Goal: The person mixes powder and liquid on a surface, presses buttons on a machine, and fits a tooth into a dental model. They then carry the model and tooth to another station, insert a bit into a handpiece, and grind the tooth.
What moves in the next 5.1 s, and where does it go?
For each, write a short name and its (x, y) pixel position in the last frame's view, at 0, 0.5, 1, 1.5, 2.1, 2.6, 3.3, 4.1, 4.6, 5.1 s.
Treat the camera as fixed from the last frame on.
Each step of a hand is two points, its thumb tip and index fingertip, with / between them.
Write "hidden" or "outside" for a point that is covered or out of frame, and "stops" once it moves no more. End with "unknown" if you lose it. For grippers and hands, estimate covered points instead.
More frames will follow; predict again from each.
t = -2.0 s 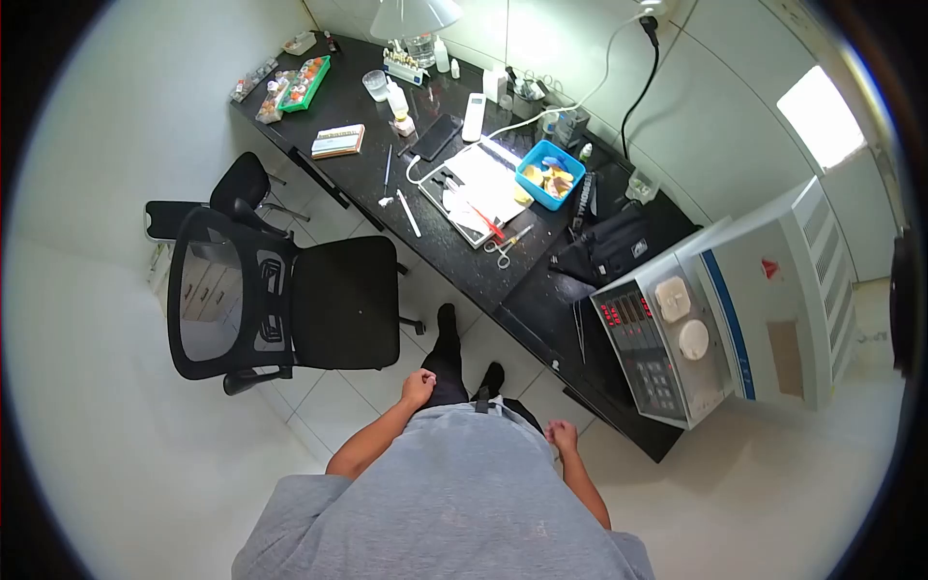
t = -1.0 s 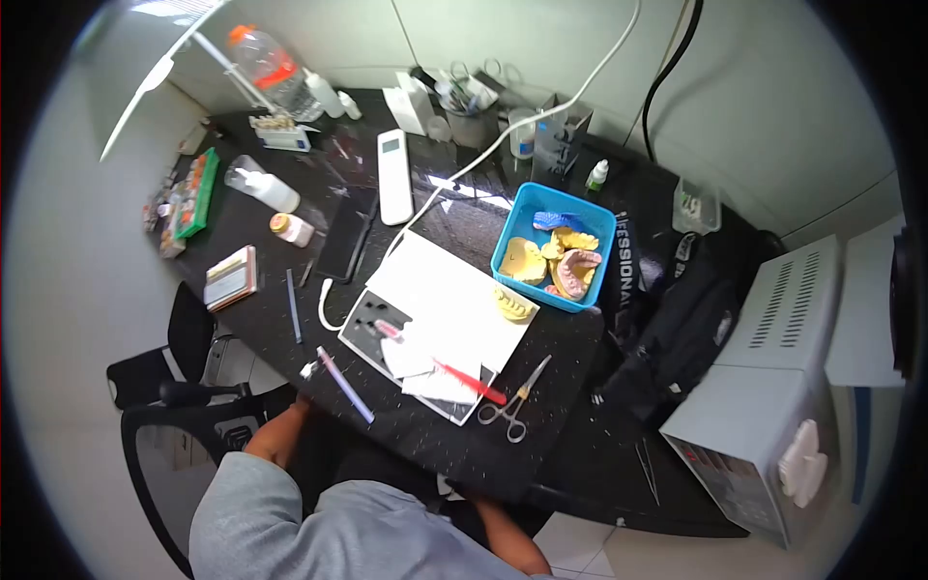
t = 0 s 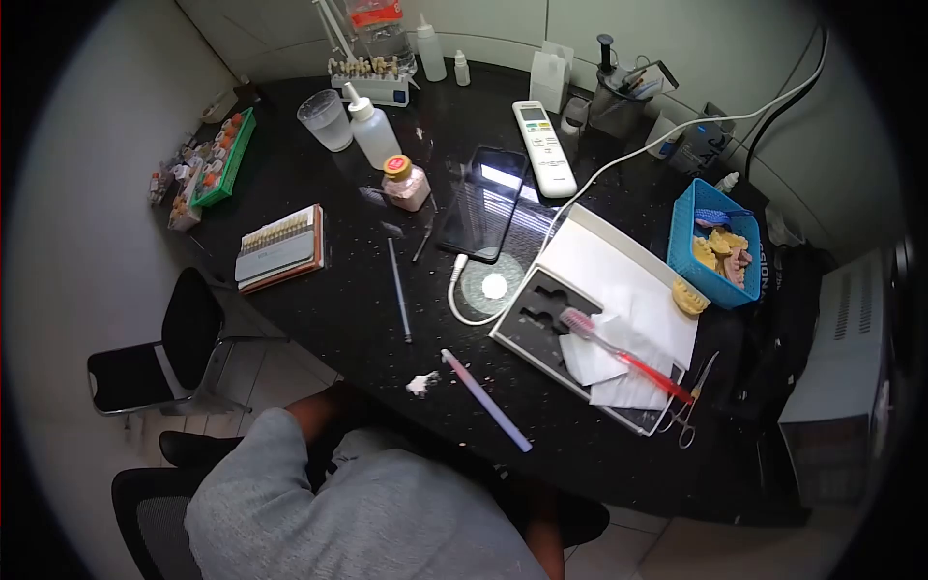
small jar of pink powder with gold flip lid: (406, 184) (406, 184) (409, 181) (346, 300) (392, 447) (366, 442) (390, 433) (405, 428) stops
lilac-handled spatula blade: (487, 402) (487, 402) (484, 391) (505, 379) (444, 432) (443, 313) (483, 377) (454, 401) (440, 400) (451, 415)
thin black brush: (399, 290) (399, 290) (399, 290) (399, 290) (399, 290) (399, 282) (391, 236) stops
left hand: (374, 395)/(371, 381) (285, 399)/(298, 393) (401, 198)/(406, 149) (345, 327)/(339, 264) (376, 471)/(394, 422) (360, 465)/(352, 415) (383, 449)/(384, 409) (399, 450)/(391, 409) stops
right hand: (510, 473)/(512, 464) (381, 545)/(398, 521) (462, 427)/(471, 406) (498, 409)/(502, 399) (381, 447)/(400, 419) (400, 328)/(417, 324) (458, 391)/(441, 362) (449, 419)/(426, 390) (440, 419)/(412, 389) (451, 436)/(422, 407)

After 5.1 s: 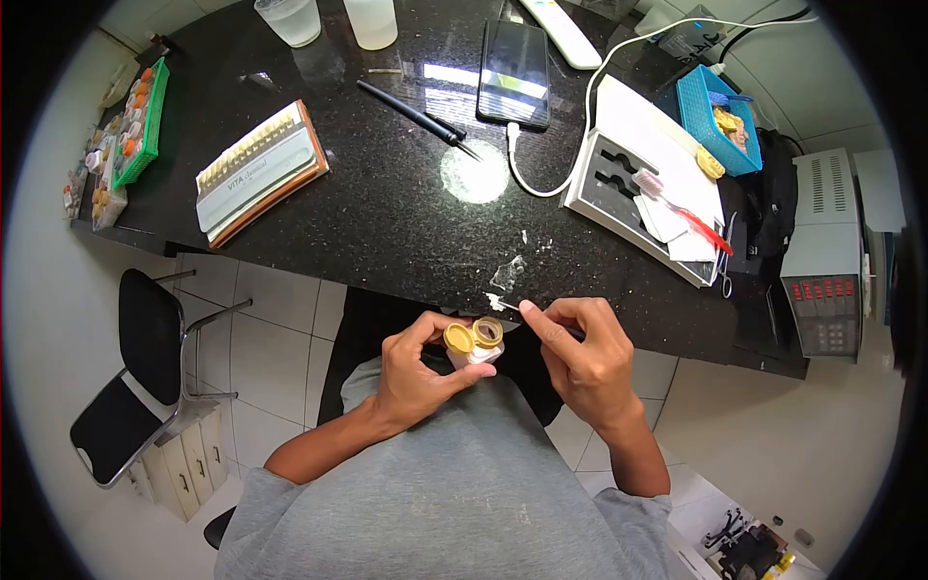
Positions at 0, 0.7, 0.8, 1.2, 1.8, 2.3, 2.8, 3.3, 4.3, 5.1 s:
small jar of pink powder with gold flip lid: (478, 341) (470, 341) (471, 340) (471, 339) (470, 339) (466, 339) (470, 359) (462, 345) (428, 46) (460, 37)
lilac-handled spatula blade: (519, 309) (508, 320) (508, 312) (511, 288) (507, 288) (494, 329) (503, 338) (567, 265) (603, 289) (603, 289)
left hand: (493, 367)/(469, 324) (485, 364)/(459, 325) (485, 364)/(459, 325) (487, 363)/(459, 326) (485, 363)/(459, 327) (479, 363)/(455, 319) (485, 387)/(466, 335) (467, 368)/(441, 286) (428, 32)/outside (487, 27)/outside
right hand: (550, 328)/(526, 302) (542, 332)/(514, 308) (537, 330)/(512, 306) (546, 307)/(518, 282) (538, 308)/(517, 279) (530, 345)/(507, 323) (528, 365)/(510, 347) (593, 284)/(592, 265) (700, 385)/(712, 369) (588, 349)/(631, 346)

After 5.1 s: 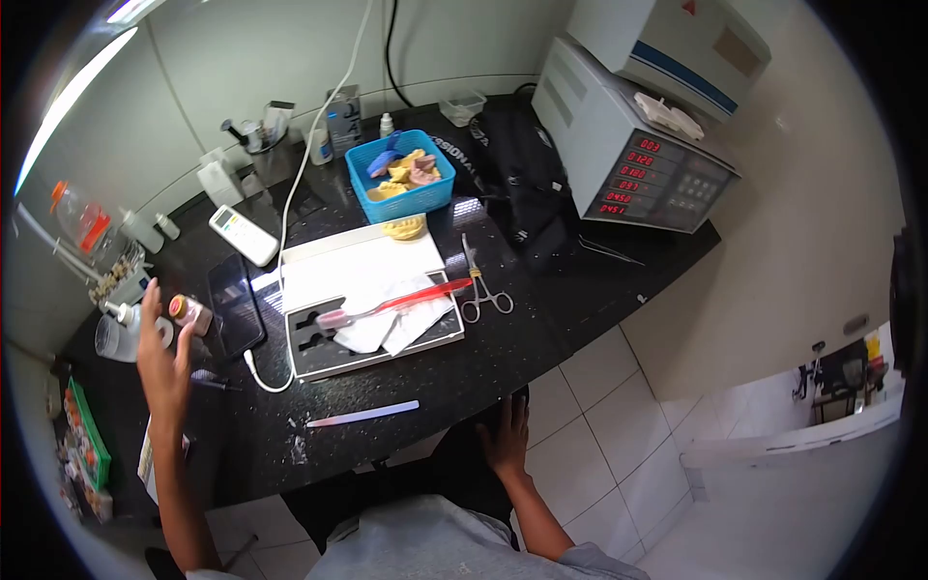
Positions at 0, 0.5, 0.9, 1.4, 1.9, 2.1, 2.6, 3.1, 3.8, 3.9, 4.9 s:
left hand: (180, 319)/(154, 281) (201, 453)/(228, 469) (188, 460)/(208, 471) (188, 466)/(208, 468) (186, 467)/(201, 467) (192, 458)/(218, 470) (187, 460)/(180, 451) (186, 477)/(202, 456) (187, 460)/(199, 447) (189, 459)/(201, 444) (193, 454)/(204, 442)
right hand: (478, 424)/(512, 393) (505, 391)/(519, 373) (508, 375)/(520, 361) (538, 332)/(543, 335) (622, 349)/(612, 347) (660, 332)/(647, 330) (607, 249)/(597, 246) (544, 246)/(538, 246) (727, 141)/(719, 124) (724, 136)/(711, 114) (712, 140)/(695, 119)

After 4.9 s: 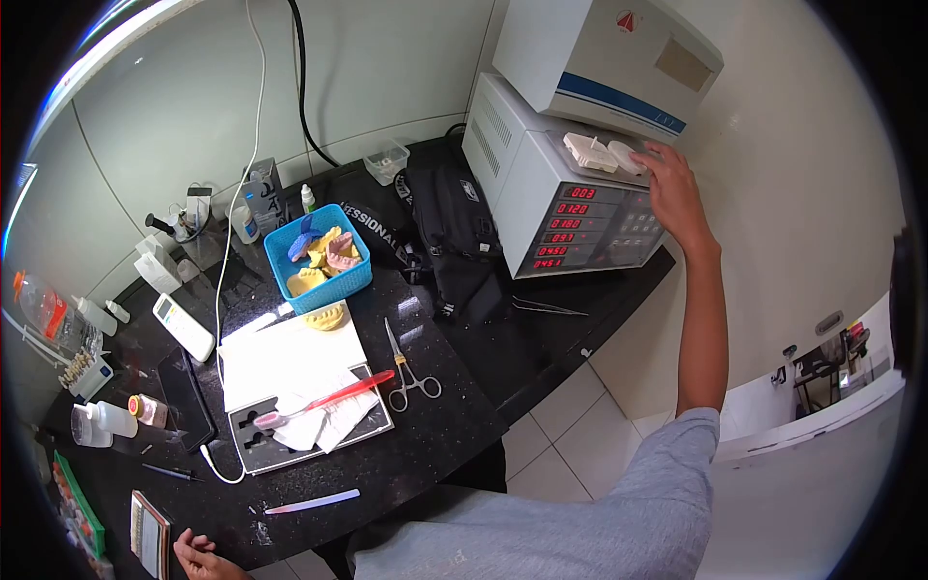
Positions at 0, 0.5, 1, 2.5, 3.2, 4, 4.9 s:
small ceramic tooth crown: hidden hidden (639, 157) (352, 472) (352, 465) hidden hidden
left hand: (175, 538)/(182, 525) (175, 538)/(182, 525) (174, 538)/(182, 526) (355, 478)/(339, 463) (354, 472)/(343, 458) (358, 474)/(348, 467) (315, 432)/(318, 421)
right hand: (656, 174)/(636, 152) (658, 158)/(647, 144) (645, 153)/(643, 148) (351, 465)/(351, 467) (357, 468)/(353, 457) (364, 464)/(356, 457) (338, 319)/(327, 307)

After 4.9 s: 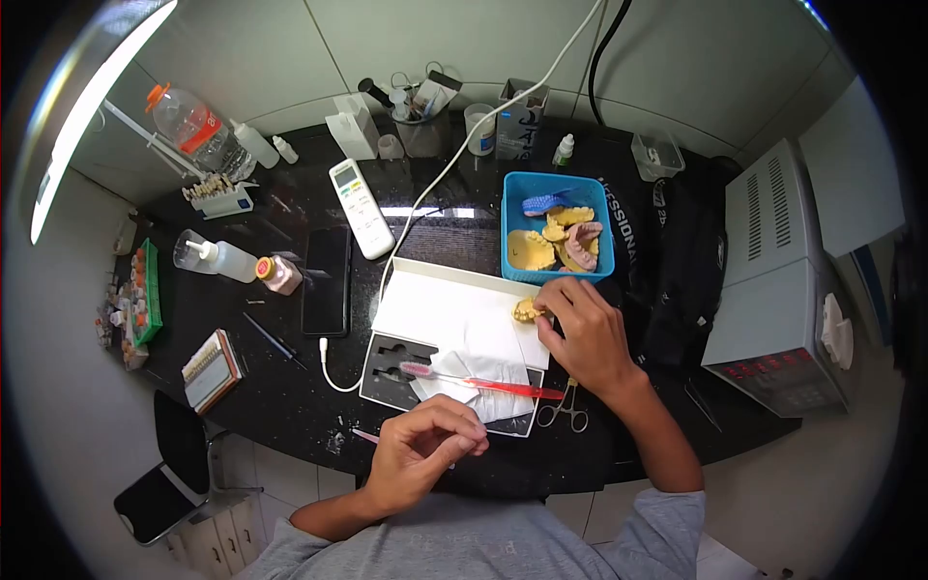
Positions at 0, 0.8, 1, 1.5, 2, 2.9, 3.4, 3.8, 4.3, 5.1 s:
yellow dental arch model: (532, 310) (663, 490) (778, 528) hidden hidden hidden (772, 564) (750, 575) outside hidden
small ceramic tooth crown: hidden (589, 459) (799, 522) hidden hidden hidden hidden hidden hidden hidden
left hand: (471, 438)/(482, 434) (588, 468)/(608, 430) (804, 545)/(811, 474) unknown
right hand: (547, 315)/(545, 301) (707, 499)/(673, 474) (818, 550)/(803, 505) unknown

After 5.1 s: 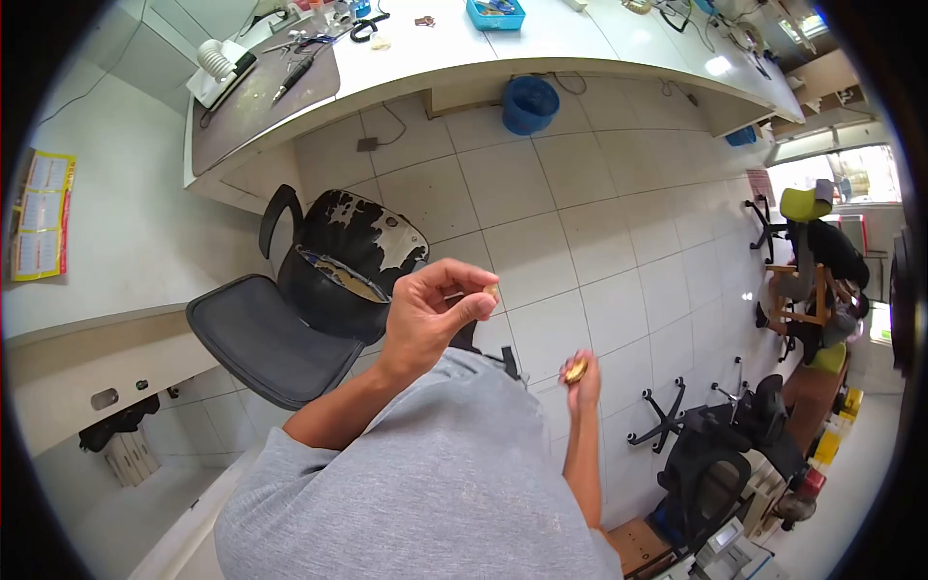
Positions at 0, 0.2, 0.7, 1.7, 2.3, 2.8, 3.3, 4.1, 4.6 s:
yellow dental arch model: (576, 371) (583, 286) (548, 157) hidden (259, 79) (253, 79) (261, 81) (255, 70) (253, 77)
small ceramic tooth crown: (492, 290) hidden hidden hidden hidden hidden hidden (246, 79) (248, 82)
left hand: (493, 303)/(494, 284) (520, 275)/(518, 256) (520, 170)/(517, 156) (325, 68)/(325, 63) (235, 95)/(235, 91) (246, 102)/(243, 100) (251, 96)/(251, 93) (244, 80)/(248, 76) (246, 84)/(250, 78)
right hand: (585, 348)/(574, 354) (556, 272)/(556, 283) (516, 164)/(513, 169) (371, 44)/(375, 50) (262, 80)/(253, 75) (255, 80)/(252, 80) (264, 67)/(259, 66) (253, 67)/(257, 61) (253, 77)/(253, 70)

